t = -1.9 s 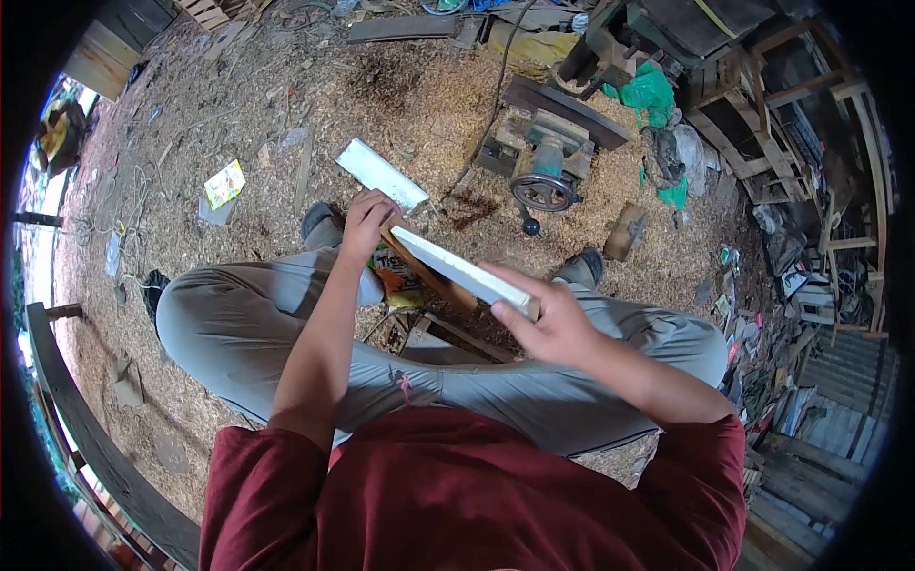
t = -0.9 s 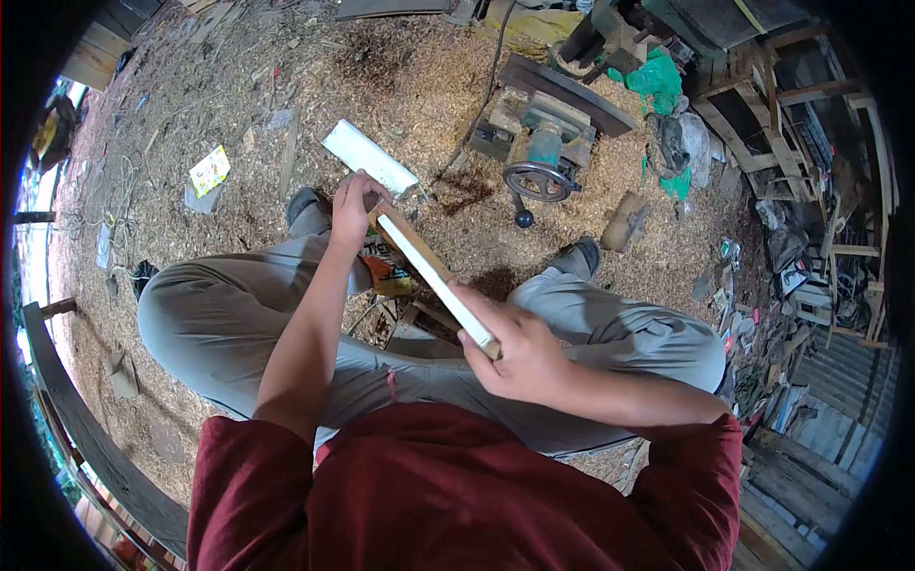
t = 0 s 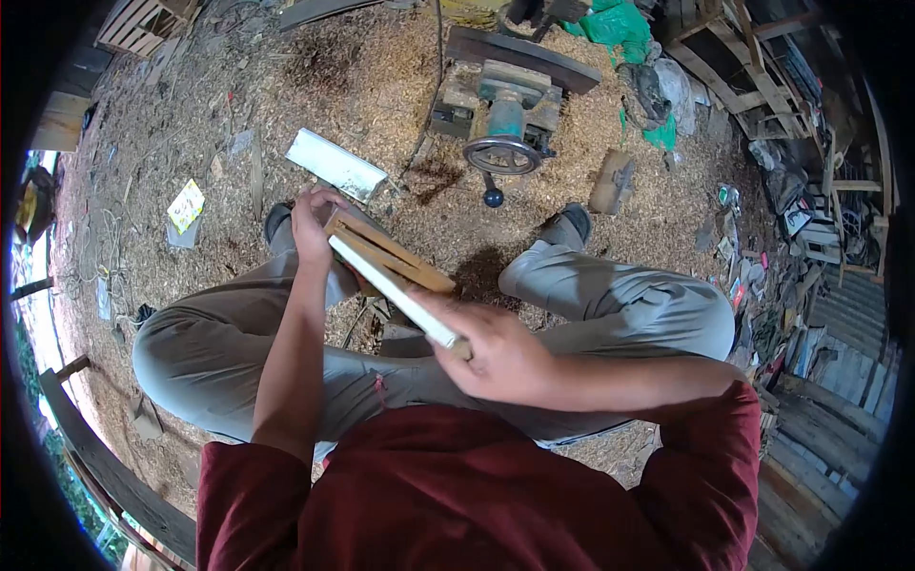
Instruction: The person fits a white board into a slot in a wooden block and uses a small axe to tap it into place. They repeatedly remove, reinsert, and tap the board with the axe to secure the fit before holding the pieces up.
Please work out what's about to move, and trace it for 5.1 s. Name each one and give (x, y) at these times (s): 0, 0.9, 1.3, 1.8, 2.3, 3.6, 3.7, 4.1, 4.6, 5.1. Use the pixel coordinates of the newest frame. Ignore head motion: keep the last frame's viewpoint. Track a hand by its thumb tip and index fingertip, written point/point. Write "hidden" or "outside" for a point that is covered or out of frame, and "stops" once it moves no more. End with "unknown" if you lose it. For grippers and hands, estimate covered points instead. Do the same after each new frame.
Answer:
white painted board: (393, 294) (402, 262) (403, 259) (401, 264) (403, 267) (390, 262) (391, 257) (358, 254) (57, 166) (123, 183)
slotted wooden block: (390, 257) (393, 264) (398, 265) (398, 265) (400, 269) (398, 268) (410, 274) (417, 265) (221, 162) (252, 165)
left hand: (302, 190)/(338, 207) (300, 190)/(334, 204) (308, 189)/(341, 203) (311, 189)/(344, 202) (320, 186)/(353, 204) (320, 205)/(350, 218) (329, 208)/(357, 220) (315, 215)/(339, 215) (113, 170)/(137, 153) (178, 208)/(190, 192)
right hand: (439, 347)/(415, 284) (448, 291)/(429, 248) (449, 295)/(433, 253) (445, 299)/(424, 255) (440, 303)/(420, 258) (420, 272)/(405, 245) (416, 267)/(406, 242) (369, 243)/(393, 207) unknown

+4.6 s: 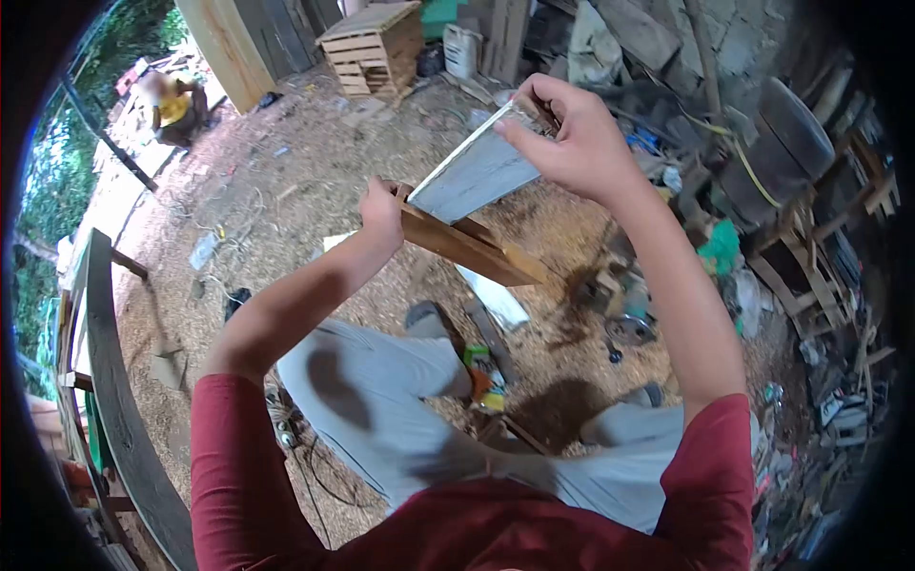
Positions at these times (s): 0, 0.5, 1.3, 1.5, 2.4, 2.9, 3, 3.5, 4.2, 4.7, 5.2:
white painted board: (479, 168) (383, 199) (390, 275) (387, 275) (358, 273) (357, 279) (359, 280) (363, 283) (355, 274) (421, 222) (395, 247)
slotted wooden block: (465, 246) (439, 256) (450, 264) (447, 263) (422, 267) (425, 265) (425, 266) (426, 268) (427, 262) (402, 292) (396, 284)
small axe: (489, 335) (489, 335) (489, 335) (489, 335) (492, 328) (482, 331) (482, 334) (486, 321) (461, 310) stops
left hand: (375, 181)/(399, 188) (359, 246)/(374, 242) (407, 290)/(399, 280) (412, 292)/(403, 282) (388, 294)/(378, 286) (390, 297)/(379, 287) (391, 298)/(380, 290) (392, 299)/(383, 291) (391, 291)/(388, 285) (409, 301)/(398, 287) (408, 293)/(388, 264)
right hand: (496, 132)/(520, 119) (368, 189)/(375, 176) (449, 265)/(460, 259) (482, 340)/(495, 324) (484, 334)/(491, 334) (479, 343)/(483, 341) (479, 346)/(484, 346) (482, 338)/(492, 323) (351, 287)/(355, 272) (446, 180)/(430, 201) (402, 194)/(387, 232)

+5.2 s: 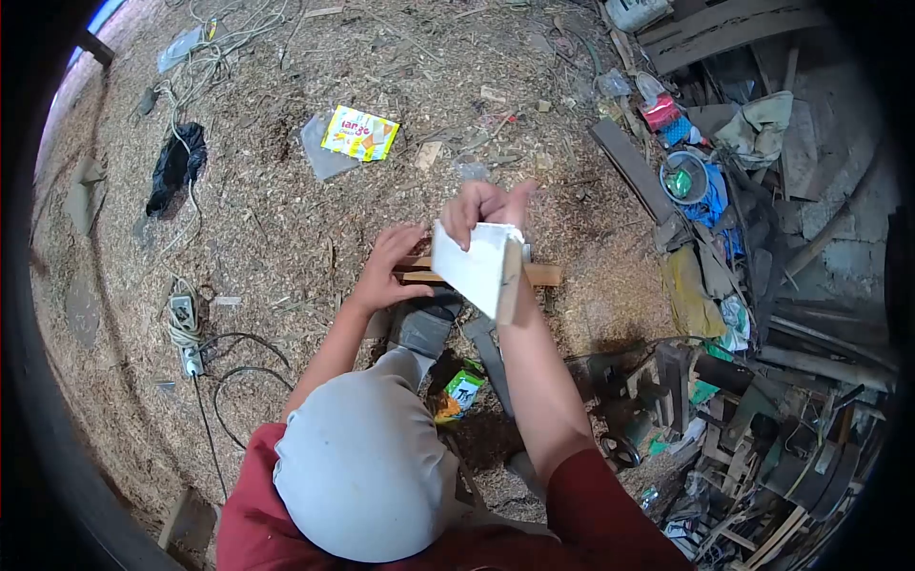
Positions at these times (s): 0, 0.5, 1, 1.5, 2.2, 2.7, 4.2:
white painted board: (476, 264) (447, 207) (461, 217) (495, 210) (534, 297) (557, 306) (508, 206)
slotted wooden block: (420, 268) (463, 268) (459, 270) (444, 263) (460, 251) (475, 271) (440, 276)
left hand: (433, 292)/(423, 228) (436, 272)/(411, 223) (408, 285)/(402, 249) (402, 268)/(391, 234) (423, 290)/(414, 245) (444, 311)/(439, 265) (408, 299)/(386, 256)
right hand: (542, 182)/(474, 223) (482, 219)/(459, 196) (457, 240)/(465, 217) (481, 238)/(497, 207) (592, 354)/(571, 265) (558, 293)/(612, 276) (482, 244)/(530, 183)

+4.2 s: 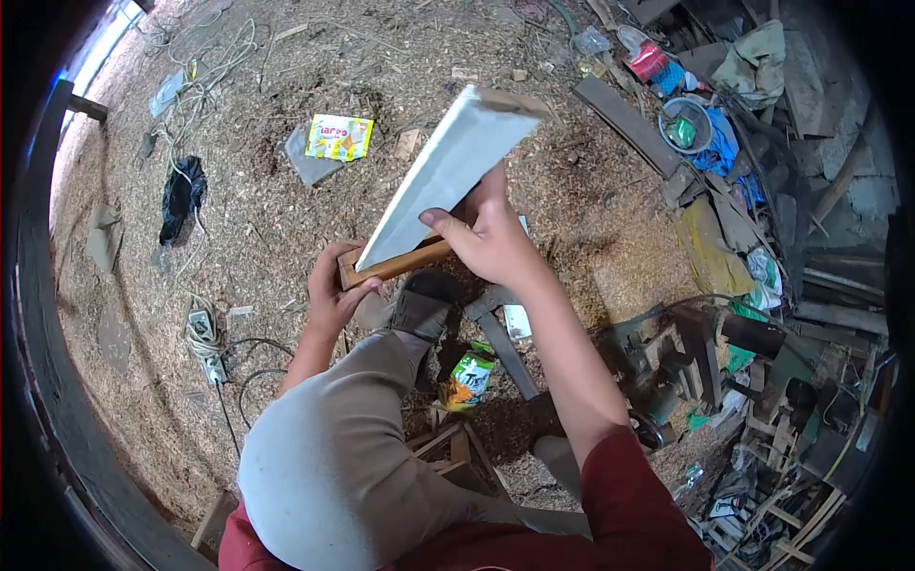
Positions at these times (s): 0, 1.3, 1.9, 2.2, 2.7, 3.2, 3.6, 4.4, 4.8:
white painted board: (446, 171) (347, 196) (349, 196) (350, 197) (342, 204) (345, 198) (346, 191) (344, 193) (331, 190)
slotted wooden block: (412, 257) (431, 187) (431, 188) (428, 183) (422, 189) (417, 194) (412, 204) (442, 177) (449, 172)
small axe: (502, 343) (497, 336) (482, 322) (450, 255) (438, 249) (425, 208) (326, 228) (289, 222) (272, 233)
left hand: (382, 283)/(356, 244) (362, 219)/(358, 213) (362, 220)/(359, 211) (361, 222)/(358, 214) (356, 223)/(355, 222) (356, 221)/(352, 216) stops
right hand: (424, 214)/(469, 144) (492, 353)/(509, 333) (468, 334)/(472, 329) (434, 268)/(442, 265) (421, 263)/(431, 254) (423, 264)/(441, 205) (367, 293)/(362, 223) (336, 289)/(336, 223) (316, 294)/(314, 228)

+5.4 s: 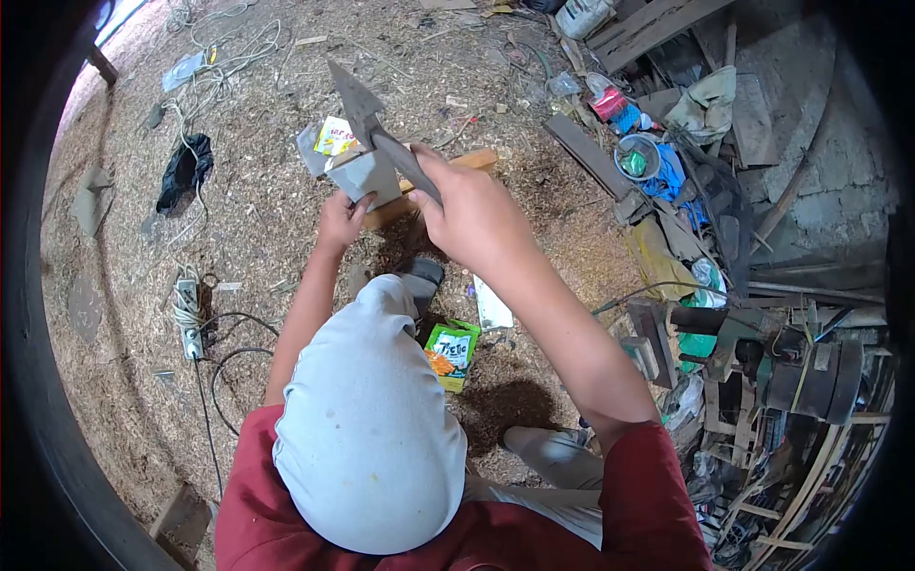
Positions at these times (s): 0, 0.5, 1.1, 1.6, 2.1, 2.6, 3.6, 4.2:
white painted board: (365, 177) (364, 174) (361, 176) (363, 178) (356, 184) (350, 225) (376, 269) (387, 285)
slotted wooden block: (422, 190) (420, 188) (442, 175) (434, 181) (432, 184) (431, 194) (445, 224) (443, 224)
small axe: (395, 150) (401, 147) (386, 151) (409, 167) (487, 294) (468, 314) stops
white painted board: (492, 304) (492, 304) (492, 304) (492, 304) (492, 304) (499, 231) (470, 224) (444, 203)
left hand: (369, 197)/(365, 189) (371, 195)/(365, 186) (368, 199)/(368, 186) (369, 199)/(365, 190) (386, 218)/(371, 203) (381, 232)/(370, 221) (378, 246)/(382, 229) (378, 247)/(384, 232)
right hand: (418, 195)/(422, 152) (427, 197)/(433, 150) (411, 205)/(412, 152) (431, 224)/(435, 171) (479, 343)/(486, 320) (483, 308)/(508, 292) (489, 317)/(503, 308) (459, 318)/(480, 301)

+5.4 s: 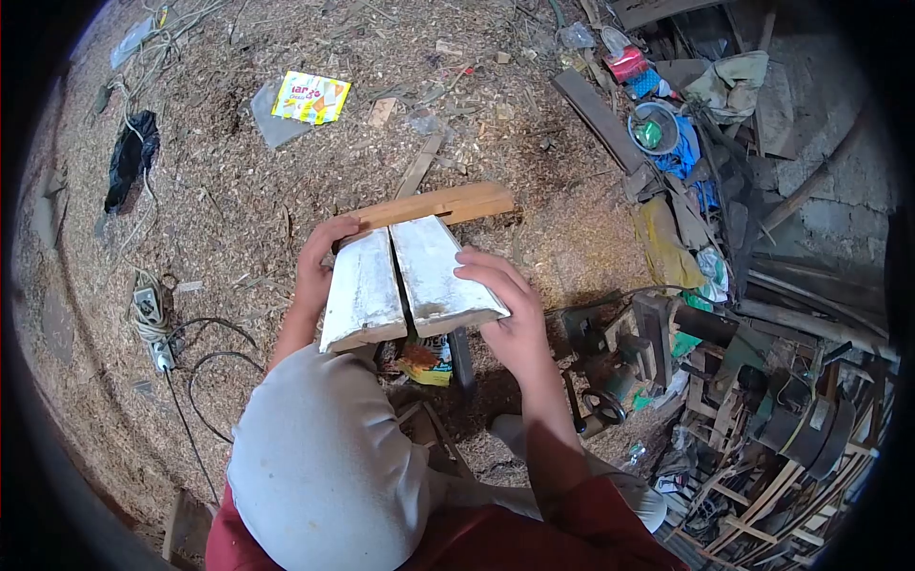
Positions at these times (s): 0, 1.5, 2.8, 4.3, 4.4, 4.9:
white painted board: (365, 290) (360, 281) (359, 282) (358, 269) (358, 273) (359, 276)
white painted board: (440, 274) (466, 269) (458, 267) (469, 258) (468, 258) (442, 231)
right hand: (474, 307)/(459, 271) (424, 323)/(497, 261) (499, 305)/(487, 284) (512, 287)/(531, 237) (523, 284)/(529, 244) (488, 280)/(454, 245)

